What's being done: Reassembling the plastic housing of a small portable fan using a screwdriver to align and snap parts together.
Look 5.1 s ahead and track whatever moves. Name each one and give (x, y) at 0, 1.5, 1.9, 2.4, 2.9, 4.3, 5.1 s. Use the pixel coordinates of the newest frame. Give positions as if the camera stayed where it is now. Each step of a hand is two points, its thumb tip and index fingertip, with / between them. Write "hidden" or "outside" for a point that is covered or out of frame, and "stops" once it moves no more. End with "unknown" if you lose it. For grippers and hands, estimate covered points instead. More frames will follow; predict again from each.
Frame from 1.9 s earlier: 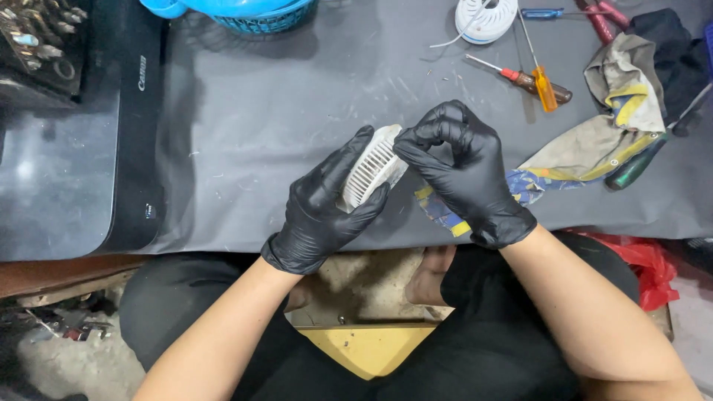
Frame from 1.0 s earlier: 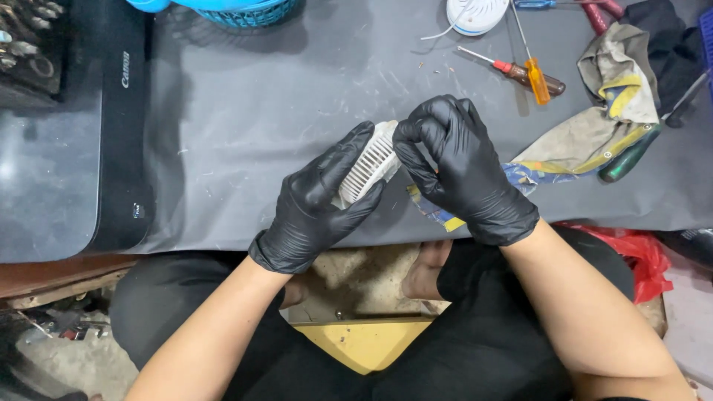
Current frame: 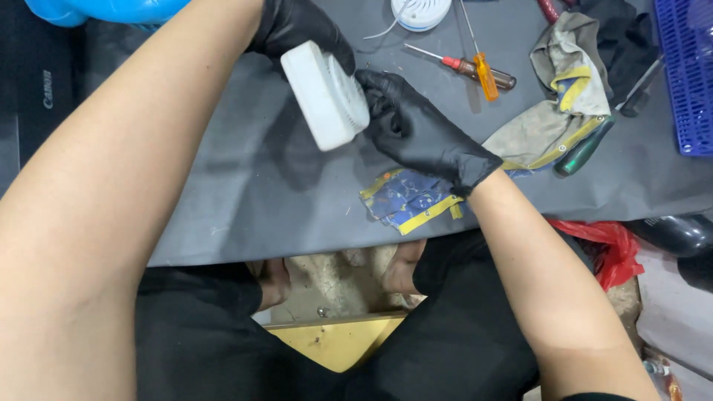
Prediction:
white fan rear housing with blades and circuit board: (328, 96) (422, 22) (433, 13) (313, 127) (288, 114) (233, 84) (240, 101)
white fan front cover with spiral grille: (305, 98) (424, 16) (435, 9) (301, 125) (273, 104) (226, 88) (229, 95)
short brown-handled screwdriver with red collar: (470, 69) (470, 69) (470, 69) (470, 69) (470, 69) (470, 69) (563, 40)
left hand: (355, 71)/(333, 68) (268, 111)/(270, 78) (263, 105)/(277, 87) (267, 112)/(315, 111) (238, 118)/(273, 99) (219, 81)/(233, 65) (240, 89)/(207, 60)
right hand: (368, 122)/(354, 74) (421, 31)/outside (423, 31)/outside (320, 149)/(314, 119) (339, 129)/(316, 118) (475, 81)/(490, 35) (611, 7)/outside

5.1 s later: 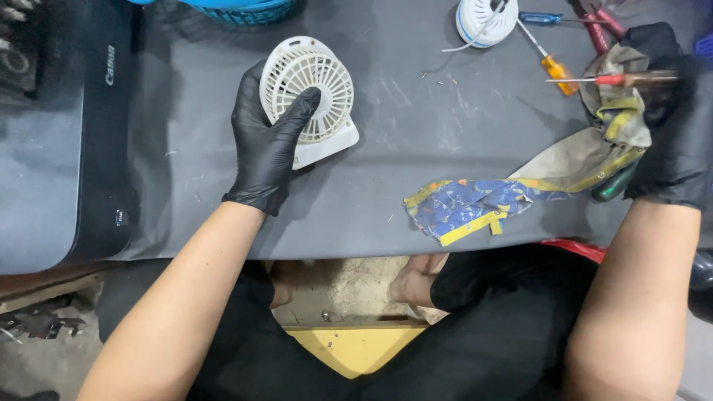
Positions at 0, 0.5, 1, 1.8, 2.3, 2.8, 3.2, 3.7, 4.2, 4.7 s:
white fan rear housing with blades and circuit board: (311, 105) (343, 117) (341, 119) (321, 107) (308, 103) (305, 92) (302, 92) (300, 92) (299, 93) (289, 86)
white fan front cover with spiral grille: (301, 98) (332, 109) (330, 111) (314, 102) (301, 97) (295, 84) (289, 85) (287, 85) (286, 86) (274, 78)
short brown-handled screwdriver with red collar: (624, 79) (493, 95) (463, 104) (516, 59) stops
long orange-handled screwdriver: (548, 61) (548, 61) (548, 61) (564, 45) (655, 16) (532, 72) (519, 79) (512, 84) (509, 86) (485, 130)
left hand: (315, 93)/(284, 61) (346, 117)/(323, 70) (346, 120)/(323, 72) (313, 92)/(294, 62) (301, 89)/(282, 59) (304, 88)/(272, 48) (302, 91)/(270, 51) (302, 91)/(271, 51) (302, 91)/(269, 50) (296, 91)/(254, 49)
right hand: (682, 54)/(645, 33) (532, 108)/(528, 91) (498, 114)/(500, 99) (562, 68)/(578, 36) (661, 40)/(669, 24) (576, 73)/(557, 75) (562, 83)/(548, 81) (548, 89)/(536, 86) (546, 91)/(535, 88) (511, 149)/(513, 134)

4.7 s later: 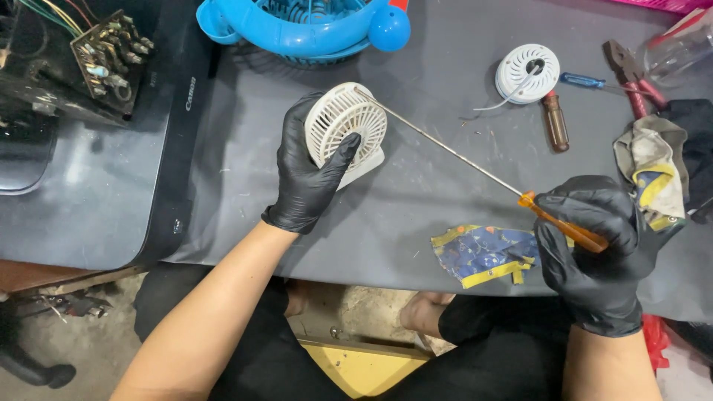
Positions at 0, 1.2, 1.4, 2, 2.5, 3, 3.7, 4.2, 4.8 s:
white fan rear housing with blades and circuit board: (348, 131) (346, 126) (354, 127) (354, 124) (355, 124) (352, 126) (358, 131) (358, 128) (371, 135)
white fan front cover with spiral grille: (335, 124) (331, 118) (337, 118) (338, 115) (338, 114) (335, 118) (341, 122) (341, 120) (355, 128)
long orange-handled screwdriver: (526, 198) (523, 195) (545, 188) (534, 194) (539, 183) (545, 174) (547, 171) (537, 172) (532, 190)
left hand: (353, 137)/(323, 98) (358, 143)/(318, 100) (365, 144)/(336, 95) (364, 141)/(333, 90) (364, 141)/(333, 91) (364, 142)/(336, 93) (371, 145)/(348, 89) (371, 145)/(345, 88) (376, 148)/(362, 95)
right hand: (547, 215)/(551, 202) (543, 210)/(542, 190) (636, 206)/(580, 221) (584, 213)/(585, 190) (595, 188)/(604, 138) (606, 191)/(615, 121) (573, 195)/(605, 125) (568, 177)/(578, 124) (539, 183)/(516, 191)

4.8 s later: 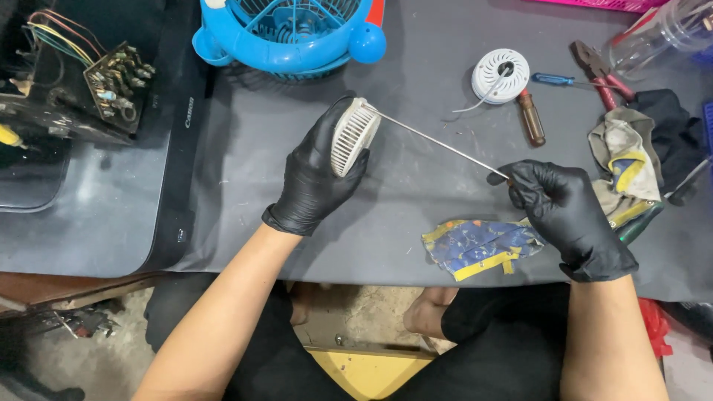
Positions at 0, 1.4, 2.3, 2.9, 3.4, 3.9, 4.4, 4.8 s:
white fan rear housing with blades and circuit board: (355, 137) (398, 131) (398, 137) (400, 140) (402, 141) (389, 133) (402, 140) (410, 138)
white fan front cover with spiral grille: (341, 131) (387, 125) (387, 131) (390, 133) (391, 134) (378, 127) (387, 133) (386, 136)
long orange-handled screwdriver: (507, 178) (518, 178) (512, 172) (511, 175) (528, 150) (535, 154) (560, 163) (555, 162)
left hand: (361, 149)/(345, 101) (388, 158)/(400, 95) (388, 162)/(401, 100) (393, 163)/(404, 102) (391, 165)/(404, 103) (381, 158)/(391, 94) (405, 148)/(387, 92) (393, 141)/(386, 95)
right hand: (514, 172)/(494, 181) (510, 182)/(506, 172) (517, 173)/(510, 161) (509, 171)/(511, 167) (535, 152)/(533, 142) (543, 157)/(533, 145) (509, 154)/(507, 133) (384, 188)/(443, 116)

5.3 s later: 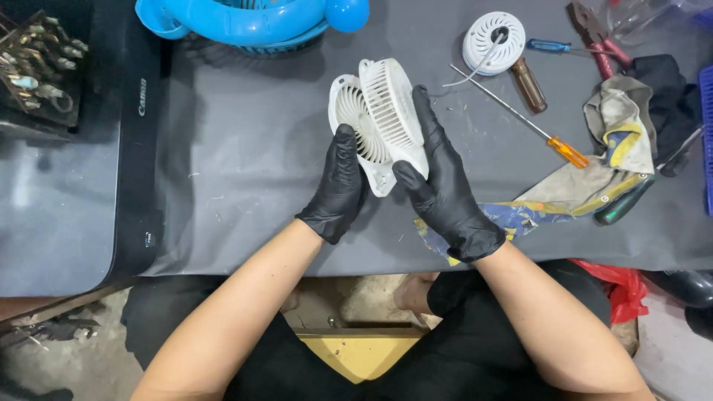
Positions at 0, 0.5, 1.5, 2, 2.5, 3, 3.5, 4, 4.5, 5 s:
white fan rear housing with blades and circuit board: (396, 115) (436, 88) (464, 106) (460, 104) (448, 118) (449, 102) (428, 88) (482, 60) (540, 60) (378, 120)
white fan front cover with spiral grille: (356, 131) (363, 119) (361, 124) (360, 122) (338, 110) (329, 103) (319, 101) (307, 99) (264, 101) (344, 128)
left hand: (351, 113)/(368, 88) (315, 98)/(360, 80) (299, 99)/(378, 89) (300, 94)/(370, 82) (356, 109)/(334, 53) (356, 104)/(317, 51) (336, 87)/(318, 51) (308, 72)/(326, 75) (283, 91)/(282, 43) (362, 112)/(330, 68)
right hand: (399, 161)/(422, 93) (487, 102)/(439, 72) (531, 93)/(450, 73) (546, 86)/(446, 77) (449, 152)/(465, 91) (449, 138)/(471, 75) (432, 124)/(444, 63) (490, 73)/(493, 50) (594, 39)/(581, 36) (397, 162)/(406, 95)

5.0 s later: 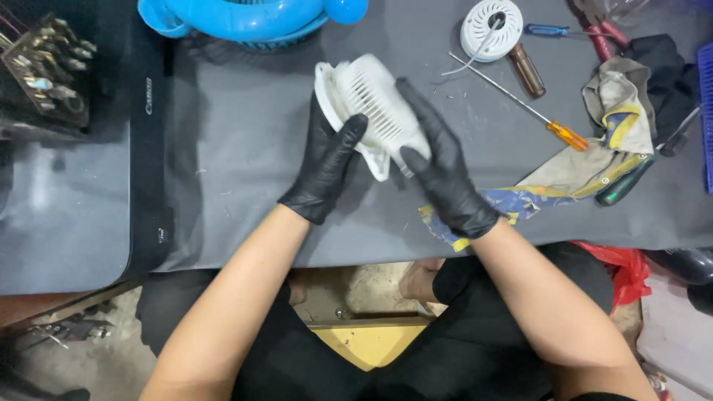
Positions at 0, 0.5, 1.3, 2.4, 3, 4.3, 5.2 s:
white fan rear housing with blades and circuit board: (379, 111) (226, 103) (224, 89) (331, 140) (324, 150) (337, 158) (350, 178)
white fan front cover with spiral grille: (345, 120) (193, 100) (190, 85) (312, 146) (347, 144) (358, 157) (372, 177)
left hand: (363, 104)/(329, 62) (188, 96)/(223, 27) (180, 76)/(200, 12) (313, 109)/(311, 93) (369, 163)/(340, 106) (382, 196)/(343, 95) (392, 217)/(360, 116)
right hand: (398, 152)/(405, 86) (343, 100)/(346, 67) (434, 100)/(446, 110) (335, 207)/(341, 141) (383, 144)/(347, 156) (360, 220)/(358, 141) (380, 201)/(381, 138)

